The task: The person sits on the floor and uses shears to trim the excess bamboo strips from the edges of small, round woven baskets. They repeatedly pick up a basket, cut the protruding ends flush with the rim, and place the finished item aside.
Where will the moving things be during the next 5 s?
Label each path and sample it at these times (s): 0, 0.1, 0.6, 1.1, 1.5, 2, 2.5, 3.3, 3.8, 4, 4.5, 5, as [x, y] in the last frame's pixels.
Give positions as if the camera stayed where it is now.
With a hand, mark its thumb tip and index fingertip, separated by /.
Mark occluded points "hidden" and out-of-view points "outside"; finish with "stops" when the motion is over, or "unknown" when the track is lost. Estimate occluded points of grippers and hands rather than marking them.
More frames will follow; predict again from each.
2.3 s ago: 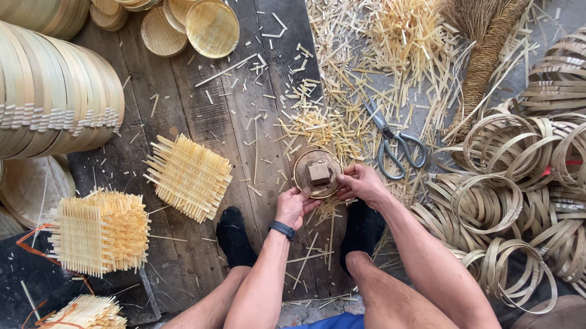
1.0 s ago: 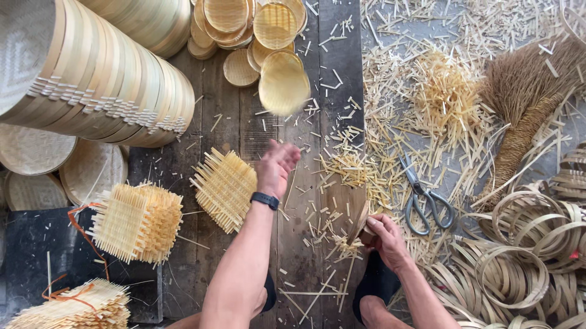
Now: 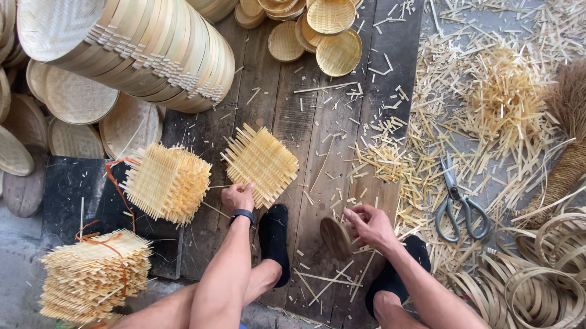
round wooden mold with block handle: [336, 238] [341, 246] [356, 211] [356, 211] [361, 216] hidden hidden hidden hidden hidden hidden hidden
woven bamboo basket panel: [260, 164] [260, 163] [258, 156] [256, 164] [328, 174] [362, 207] [363, 205] [375, 199] [394, 223] stops
thin bamboo hoop: hidden hidden hidden hidden hidden hidden hidden hidden hidden [480, 323] [414, 300] [395, 222]
left hand: [253, 184]/[243, 186] [251, 183]/[243, 186] [239, 168]/[238, 170] [232, 174]/[231, 179] [292, 174]/[284, 165] [337, 206]/[330, 195] [338, 205]/[331, 196] [336, 189]/[318, 176] [357, 182]/[343, 171] [425, 197]/[430, 219] [389, 196]/[397, 251] [356, 177]/[369, 191]
right hand: [345, 213]/[352, 214] [336, 227]/[348, 217] [365, 214]/[365, 212] [367, 216]/[366, 217] [388, 204]/[381, 204] [382, 214]/[387, 210] [384, 212]/[390, 208] outside outside [503, 272]/[506, 264] [383, 262]/[396, 244] [448, 206]/[424, 206]

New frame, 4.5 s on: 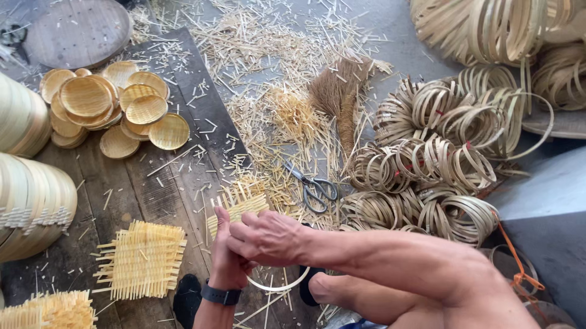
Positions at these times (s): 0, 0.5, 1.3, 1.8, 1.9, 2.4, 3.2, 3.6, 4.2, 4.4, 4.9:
woven bamboo basket panel: [240, 208] [240, 208] [240, 208] [240, 208] [240, 208] [240, 208] [245, 234] [247, 232] [262, 216] [257, 211] [262, 218]
thin bamboo hoop: [277, 265] [238, 225] [252, 249] [249, 242] [249, 242] [250, 233] [256, 236] [256, 233] [263, 225] [257, 220] [258, 226]
left hand: [218, 208]/[245, 240] [194, 212]/[209, 216] [226, 219]/[222, 235] [221, 221]/[225, 235] [220, 221]/[224, 234] [224, 232]/[227, 232] [236, 244]/[231, 241] [239, 242]/[233, 237] [242, 229]/[241, 230] [242, 222]/[238, 226] [247, 219]/[240, 212]
right hand: [246, 257]/[245, 238] [255, 192]/[248, 203] [249, 209]/[269, 223] [256, 203]/[268, 219] [258, 203]/[272, 219] [266, 226]/[270, 221] [272, 225]/[275, 221] [271, 219]/[275, 217] [280, 211]/[281, 211] [275, 211]/[278, 208] [266, 231]/[275, 239]

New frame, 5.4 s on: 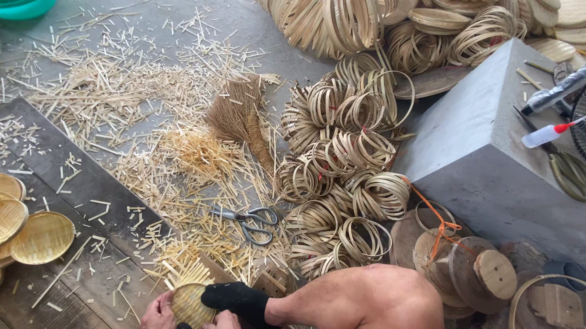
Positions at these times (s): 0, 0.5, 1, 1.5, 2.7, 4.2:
round wooden mold with block handle: hidden hidden hidden hidden [174, 318] [187, 311]
woven bamboo basket panel: [192, 303] [187, 305] [184, 307] [179, 312] [166, 313] [177, 309]
thin bamboo hoop: [194, 305] [188, 307] [185, 310] [179, 314] hidden hidden
large metal shears: [245, 220] [245, 220] [245, 220] [245, 220] [245, 241] [238, 274]
left hand: [170, 286]/[168, 290] [171, 286]/[171, 283] [161, 290]/[166, 295] [160, 296]/[159, 298] [194, 325]/[171, 311] [201, 309]/[174, 307]
right hand: [198, 313]/[205, 312] [173, 286]/[176, 282] [174, 289]/[177, 287] [181, 290]/[180, 286] [258, 254]/[257, 234] [245, 265]/[249, 257]

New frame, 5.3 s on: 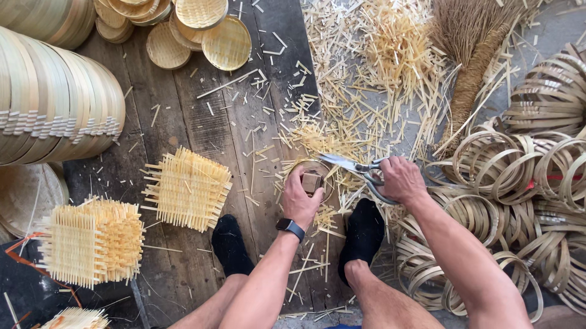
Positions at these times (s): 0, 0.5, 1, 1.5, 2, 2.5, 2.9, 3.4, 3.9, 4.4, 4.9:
round wooden mold with block handle: [310, 182] [312, 182] [307, 183] [309, 183] [309, 186] [312, 187] [317, 192] [320, 192] [313, 195] [324, 193] [335, 191]
woven bamboo basket panel: [309, 181] [310, 181] [307, 182] [309, 183] [309, 186] [312, 186] [317, 190] [320, 192] [314, 195] [314, 180] [283, 191]
large metal shears: [363, 171] [360, 174] [354, 174] [352, 173] [350, 176] [370, 168] [381, 150] stops
left hand: [317, 192]/[308, 169] [311, 196]/[316, 174] [314, 195]/[319, 174] [308, 199]/[315, 177] [314, 198]/[320, 180] [311, 200]/[320, 183] [304, 183]/[299, 175] [305, 181]/[302, 177] [301, 205]/[304, 201] [310, 190]/[306, 181] [260, 178]/[272, 181]
right hand: [373, 177]/[387, 168] [374, 178]/[383, 171] [363, 182]/[378, 169] [359, 183]/[376, 167] [357, 185]/[374, 169] [382, 175]/[395, 173] [341, 179]/[346, 170] [335, 178]/[337, 179] [335, 194]/[339, 198] [318, 201]/[331, 190] [351, 191]/[341, 196]

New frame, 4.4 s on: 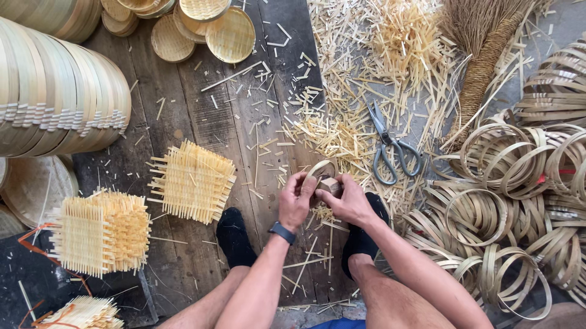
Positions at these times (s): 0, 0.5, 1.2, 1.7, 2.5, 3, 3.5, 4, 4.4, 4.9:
round wooden mold with block handle: [327, 185] [339, 183] [328, 190] [300, 183] [298, 180] [298, 180] [298, 180] [298, 180] hidden hidden
woven bamboo basket panel: [317, 172] [286, 183] [154, 26] stops
square woven bamboo mat: [192, 181] [192, 181] [192, 181] [192, 181] [180, 179] [193, 175] [194, 174] [145, 170] [296, 179] [298, 177]
left hand: [312, 181]/[310, 173] [265, 169]/[277, 172] [299, 172]/[303, 176] [214, 184]/[205, 188] [151, 202]/[148, 202] [184, 200]/[181, 202] [182, 197]/[184, 200] [153, 198]/[156, 203] [263, 185]/[250, 177] [280, 185]/[273, 177]
right hand: [321, 193]/[335, 182] [354, 183]/[345, 188] [343, 188]/[335, 184] [318, 186]/[315, 189] [323, 185]/[321, 188] [324, 185]/[322, 190] [324, 185]/[322, 190] [324, 184]/[323, 190] [337, 171]/[329, 170] [321, 177]/[323, 172]

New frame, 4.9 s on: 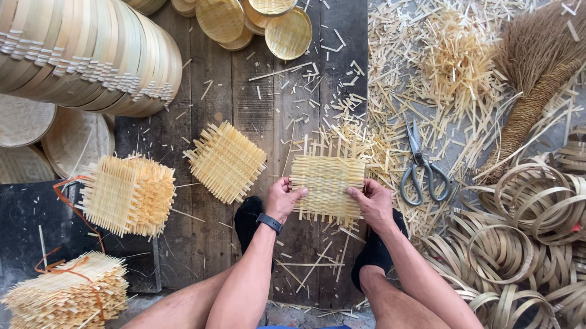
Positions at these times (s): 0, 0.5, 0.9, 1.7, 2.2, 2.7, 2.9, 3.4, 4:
square woven bamboo mat: [327, 185] [332, 181] [340, 183] [381, 213] stops
thin bamboo hoop: hidden hidden hidden [527, 246] [444, 215] [420, 270] [397, 266] [374, 248] [362, 198]
left hand: [305, 190]/[299, 180] [306, 186]/[293, 173] [296, 179]/[289, 172] [458, 251]/[479, 245] [422, 219]/[429, 209] [397, 191]/[414, 195] [381, 171]/[399, 215] [330, 165]/[352, 200] [337, 154]/[340, 169]
right hand: [349, 189]/[351, 185] [407, 181]/[422, 174] [559, 237]/[577, 237] outside/[572, 276] outside [428, 238]/[428, 225] [389, 230]/[391, 217] [349, 207]/[355, 197] [404, 163]/[398, 183]

